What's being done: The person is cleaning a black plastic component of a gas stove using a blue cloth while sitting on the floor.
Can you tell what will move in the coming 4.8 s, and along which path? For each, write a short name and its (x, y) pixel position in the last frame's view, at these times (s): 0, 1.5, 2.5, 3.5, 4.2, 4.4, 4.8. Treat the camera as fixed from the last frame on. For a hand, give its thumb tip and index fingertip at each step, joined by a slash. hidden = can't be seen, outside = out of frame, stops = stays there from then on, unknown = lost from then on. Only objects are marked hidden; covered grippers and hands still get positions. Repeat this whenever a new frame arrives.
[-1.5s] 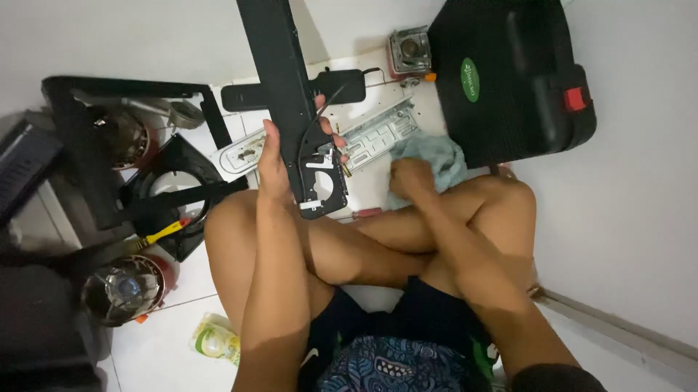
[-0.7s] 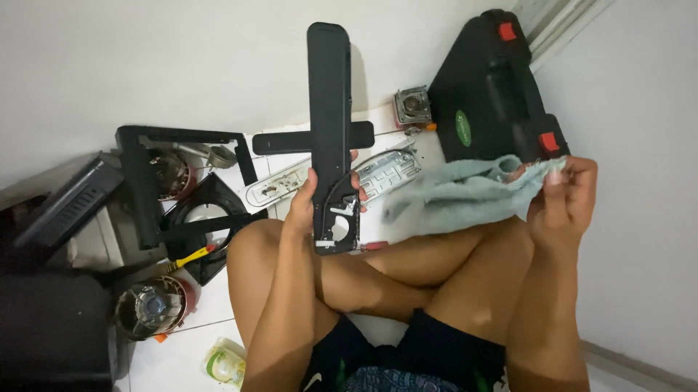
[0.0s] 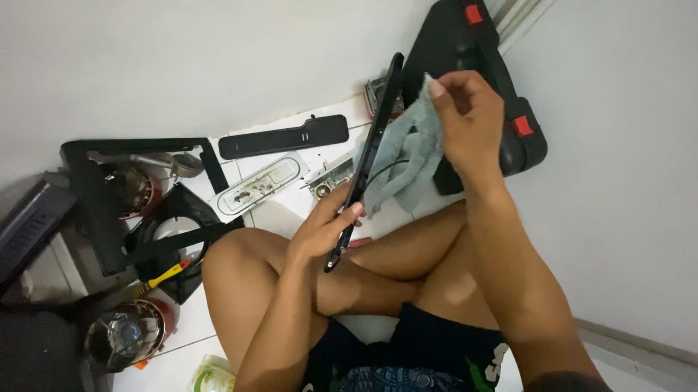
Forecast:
long black stove panel with cable: (365, 163) (366, 173) (358, 177) (349, 175) (349, 177) (352, 178) (351, 184)
light blue cloth: (409, 158) (383, 163) (387, 168) (385, 210) (373, 216) (375, 214) (382, 206)
left hand: (359, 207)/(369, 194) (367, 213)/(371, 218) (356, 215)/(359, 218) (339, 208)/(352, 207) (338, 210)/(354, 201) (345, 209)/(350, 201) (346, 202)/(353, 203)
right hand: (436, 90)/(437, 90) (387, 134)/(388, 125) (387, 147)/(385, 142) (366, 182)/(364, 174) (384, 190)/(357, 189) (386, 186)/(362, 183) (390, 167)/(378, 162)

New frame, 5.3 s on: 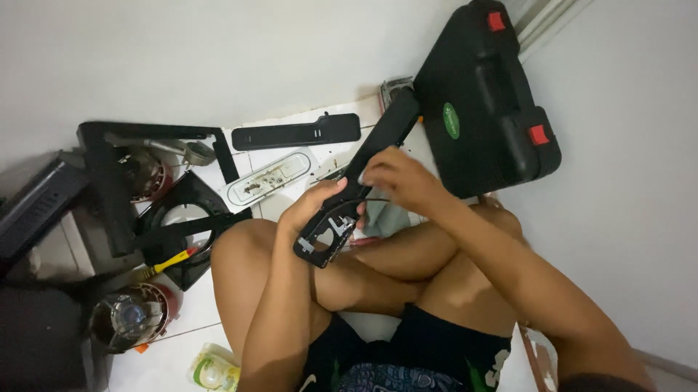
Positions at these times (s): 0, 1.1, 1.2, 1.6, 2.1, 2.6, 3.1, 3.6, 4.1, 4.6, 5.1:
long black stove panel with cable: (361, 172) (364, 178) (361, 180) (359, 182) (364, 188) (367, 188) (364, 187) (367, 180) (367, 179) (367, 180) (377, 182)
light blue cloth: (387, 215) (396, 191) (391, 204) (398, 187) (419, 181) (416, 184) (413, 184) (409, 179) (409, 180) (409, 174) (413, 178)
left hand: (358, 179)/(363, 188) (353, 184)/(361, 204) (353, 183)/(364, 208) (352, 186)/(357, 200) (361, 197)/(364, 214) (365, 198)/(368, 202) (369, 200)/(373, 203) (366, 210)/(366, 216) (360, 206)/(363, 212) (360, 208)/(367, 203) (368, 218)/(376, 192)
right hand: (373, 179)/(364, 180) (409, 146)/(394, 144) (387, 173)/(367, 175) (417, 151)/(400, 144) (428, 114)/(418, 108) (432, 120)/(428, 105) (415, 116)/(411, 113) (417, 140)/(410, 130) (418, 129)/(413, 127) (418, 116)/(419, 111) (424, 117)/(422, 113)

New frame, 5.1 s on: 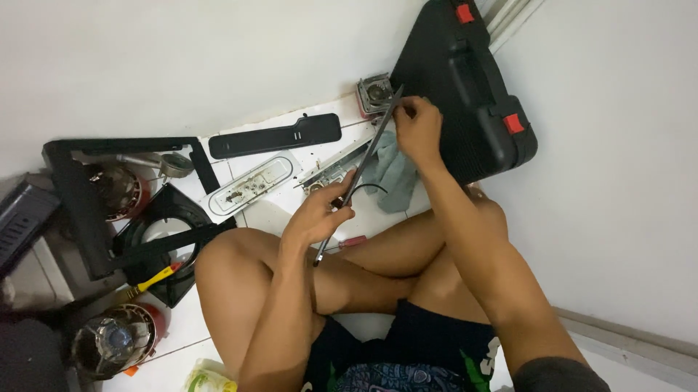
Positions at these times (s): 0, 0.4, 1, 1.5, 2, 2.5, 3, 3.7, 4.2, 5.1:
long black stove panel with cable: (357, 177) (354, 175) (350, 169) (337, 160) (346, 171) (345, 170) (298, 125) (295, 130) (314, 131) (314, 132)
light blue cloth: (393, 171) (389, 164) (381, 176) (394, 162) (391, 164) (381, 189) (394, 180) (384, 179) (367, 182) (368, 183)
left hand: (350, 214)/(356, 188) (349, 213)/(357, 193) (349, 205)/(351, 206) (335, 186)/(345, 183) (346, 196)/(355, 197) (341, 178)/(352, 203) (304, 161)/(326, 164) (297, 157)/(321, 167) (300, 159)/(340, 171) (297, 162)/(341, 174)
right hand: (399, 109)/(397, 105) (410, 99)/(399, 98) (381, 104)/(382, 104) (363, 171)/(346, 167) (362, 190)/(354, 199) (379, 158)/(365, 155) (422, 163)/(417, 153) (337, 198)/(331, 193) (330, 206)/(324, 200) (334, 206)/(320, 198)

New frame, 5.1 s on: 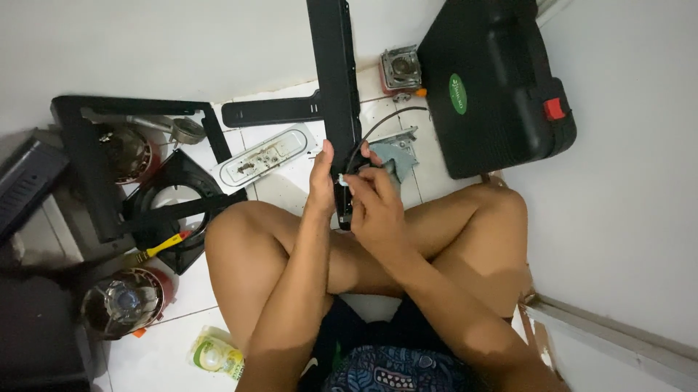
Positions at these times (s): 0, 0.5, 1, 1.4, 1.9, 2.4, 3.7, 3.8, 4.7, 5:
long black stove panel with cable: (339, 107) (337, 107) (334, 107) (335, 109) (335, 110) (333, 109) (315, 96) (311, 95) (289, 91) (299, 91)
light blue cloth: (394, 166) (397, 166) (397, 167) (396, 165) (393, 162) (392, 162) (382, 188) (376, 190) (371, 190) (382, 165)
left hand: (319, 138)/(364, 154) (318, 138)/(363, 154) (314, 140)/(362, 153) (310, 136)/(360, 152) (310, 137)/(363, 153) (302, 139)/(363, 152) (305, 130)/(348, 139) (304, 129)/(344, 135) (299, 137)/(330, 131) (307, 135)/(338, 132)
right hand: (356, 188)/(342, 178) (351, 195)/(334, 184) (351, 199)/(330, 189) (354, 199)/(337, 176) (357, 188)/(346, 179) (349, 187)/(332, 178) (396, 169)/(394, 164) (385, 176)/(385, 171) (383, 179)/(381, 177) (358, 177)/(358, 174)

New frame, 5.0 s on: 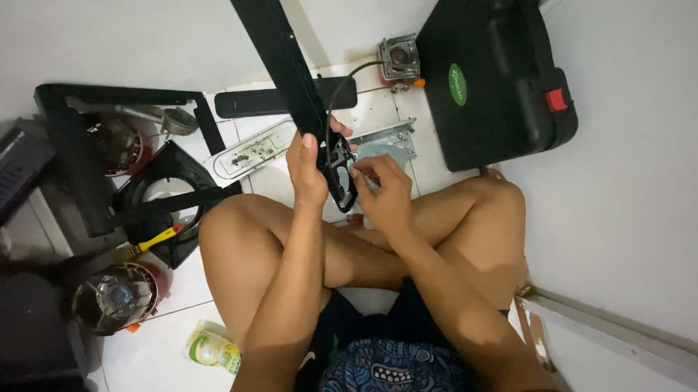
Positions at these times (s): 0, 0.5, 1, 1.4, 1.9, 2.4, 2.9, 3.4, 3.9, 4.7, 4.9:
long black stove panel with cable: (293, 83) (296, 82) (304, 83) (281, 83) (285, 86) (277, 89) (281, 89) (284, 89) (301, 89) (313, 89) (320, 91)
light blue cloth: (380, 159) (369, 185) (374, 162) (378, 188) (380, 185) (380, 182) (383, 193) (382, 185) (383, 183) (374, 177) (374, 177)
left hand: (302, 129)/(335, 126) (305, 125)/(334, 126) (318, 131)/(342, 131) (286, 124)/(324, 124) (288, 125)/(327, 125) (269, 123)/(318, 123) (276, 127)/(319, 125) (277, 127)/(327, 127) (295, 123)/(341, 128) (311, 122)/(347, 131) (317, 125)/(351, 134)
right hand: (355, 171)/(354, 168) (375, 173)/(376, 165) (357, 182)/(362, 176) (395, 172)/(391, 168) (409, 154)/(397, 166) (419, 171)/(416, 205) (421, 157)/(373, 164) (411, 170)/(404, 197) (381, 176)/(388, 162) (363, 171)/(361, 171) (360, 166)/(360, 167)

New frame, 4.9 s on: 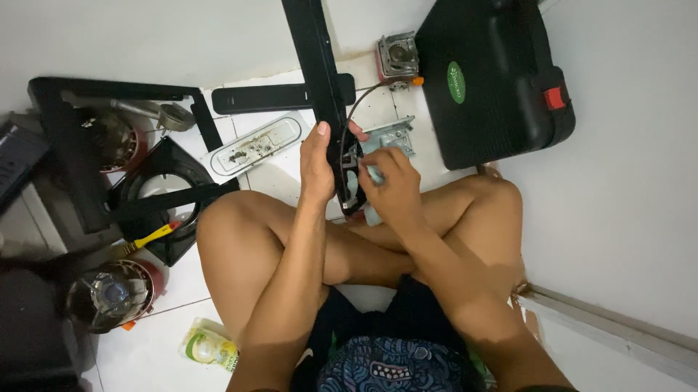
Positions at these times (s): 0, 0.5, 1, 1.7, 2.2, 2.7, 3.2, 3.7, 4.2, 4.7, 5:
long black stove panel with cable: (324, 87) (332, 93) (330, 93) (335, 95) (333, 97) (330, 96) (336, 99) (358, 101) (352, 103) (350, 102) (382, 99)
light blue cloth: (376, 174) (391, 177) (391, 180) (391, 183) (386, 183) (387, 189) (386, 187) (387, 179) (391, 174) (385, 195) (383, 200)
left hand: (320, 121)/(354, 130) (323, 120)/(369, 136) (321, 122)/(365, 137) (319, 122)/(370, 133) (323, 127)/(366, 132) (316, 126)/(366, 133) (318, 129)/(367, 137) (345, 138)/(364, 125) (352, 133)/(373, 119) (344, 142)/(372, 141) (368, 166)/(385, 157)
right hand: (362, 163)/(363, 164) (400, 138)/(404, 136) (405, 143)/(397, 143) (407, 155)/(403, 184) (368, 180)/(364, 165) (382, 173)/(383, 164) (387, 177)/(387, 167) (381, 166)/(388, 161) (389, 159)/(392, 167) (395, 155)/(390, 162) (389, 169)/(388, 166)

